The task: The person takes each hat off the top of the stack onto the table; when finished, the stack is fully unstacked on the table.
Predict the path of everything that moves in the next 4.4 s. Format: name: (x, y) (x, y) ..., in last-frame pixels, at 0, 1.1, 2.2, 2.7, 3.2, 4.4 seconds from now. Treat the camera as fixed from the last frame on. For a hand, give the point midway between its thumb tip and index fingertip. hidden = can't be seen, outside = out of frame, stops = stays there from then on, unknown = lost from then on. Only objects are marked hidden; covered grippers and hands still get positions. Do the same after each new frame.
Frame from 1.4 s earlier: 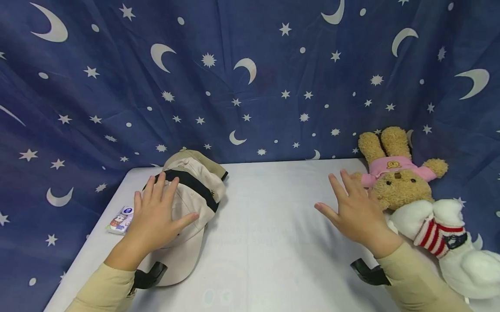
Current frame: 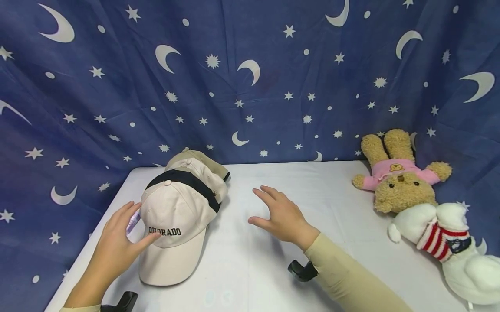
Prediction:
white COLORADO cap: (173, 227) (173, 227) (171, 227) (168, 229) (166, 234) (193, 227)
left hand: (149, 219) (145, 248) (151, 248) (151, 248) (147, 250) (163, 239)
right hand: (251, 204) (211, 207) (200, 213) (198, 215) (198, 217) (226, 204)

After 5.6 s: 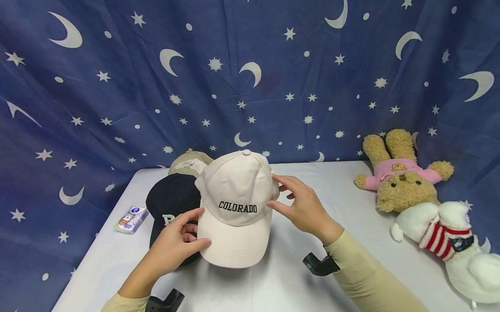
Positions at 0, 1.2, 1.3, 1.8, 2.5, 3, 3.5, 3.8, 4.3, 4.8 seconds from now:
white COLORADO cap: (237, 207) (276, 191) (275, 189) (275, 182) (271, 175) (267, 173) stops
left hand: (207, 224) (252, 208) (252, 205) (256, 198) (257, 192) stops
right hand: (269, 190) (303, 178) (302, 176) (299, 169) (294, 162) (289, 161) (285, 162) (285, 163) (286, 166) (286, 167)

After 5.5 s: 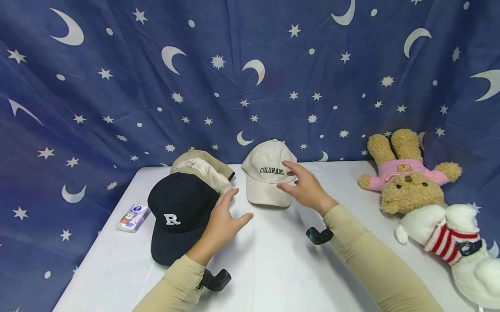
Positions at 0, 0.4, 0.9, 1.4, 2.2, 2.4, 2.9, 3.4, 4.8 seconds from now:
black cap with white R: (182, 216) (182, 216) (182, 216) (182, 216) (183, 218) (183, 219) (182, 218) (182, 223) (189, 231)
left hand: (244, 201) (221, 206) (195, 209) (165, 213) (158, 219) (159, 218) (159, 218) (159, 221) (165, 227)
right hand: (279, 173) (266, 181) (247, 189) (229, 195) (214, 203) (214, 204) (212, 206) (211, 208) (212, 210)

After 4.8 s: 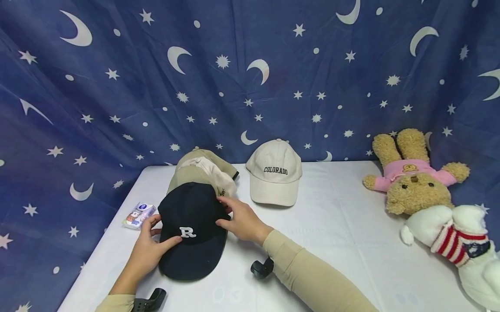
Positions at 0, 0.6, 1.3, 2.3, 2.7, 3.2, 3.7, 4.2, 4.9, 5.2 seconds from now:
black cap with white R: (193, 230) (194, 231) (193, 229) (223, 214) (245, 209) (271, 204) (293, 201) (316, 195) (333, 184) (338, 179)
left hand: (170, 225) (171, 227) (170, 228) (196, 213) (219, 211) (244, 207) (268, 206) (289, 201) (308, 192) (315, 188)
right hand: (216, 209) (219, 208) (213, 198) (249, 183) (271, 177) (299, 174) (322, 173) (340, 167) (358, 158) (362, 153)

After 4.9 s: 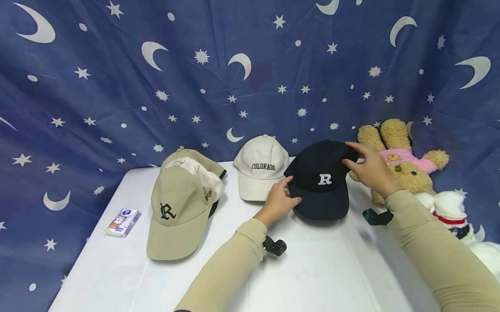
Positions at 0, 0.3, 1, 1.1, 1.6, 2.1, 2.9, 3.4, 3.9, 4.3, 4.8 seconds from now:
black cap with white R: (320, 179) (325, 174) (325, 169) (325, 169) (323, 170) (322, 171) (322, 170) (321, 169) stops
left hand: (296, 187) (303, 184) (304, 185) (303, 185) (305, 188) (306, 188) (306, 190) (305, 190) (307, 186) (306, 183) (272, 184)
right hand: (344, 151) (348, 146) (346, 143) (344, 144) (342, 145) (342, 146) (341, 146) (341, 146) (339, 148) (330, 153) (307, 169)

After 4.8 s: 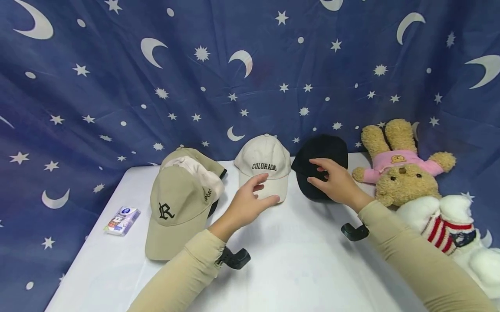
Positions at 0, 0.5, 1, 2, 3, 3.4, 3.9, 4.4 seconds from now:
khaki cap with black R: (177, 211) (177, 211) (177, 211) (177, 211) (176, 211) (176, 213) (176, 219) (175, 221)
left hand: (272, 184) (214, 189) (160, 205) (150, 226) (156, 224) (155, 225) stops
right hand: (308, 170) (271, 181) (236, 186) (196, 191) (192, 196) (192, 197) (193, 201) (192, 205)

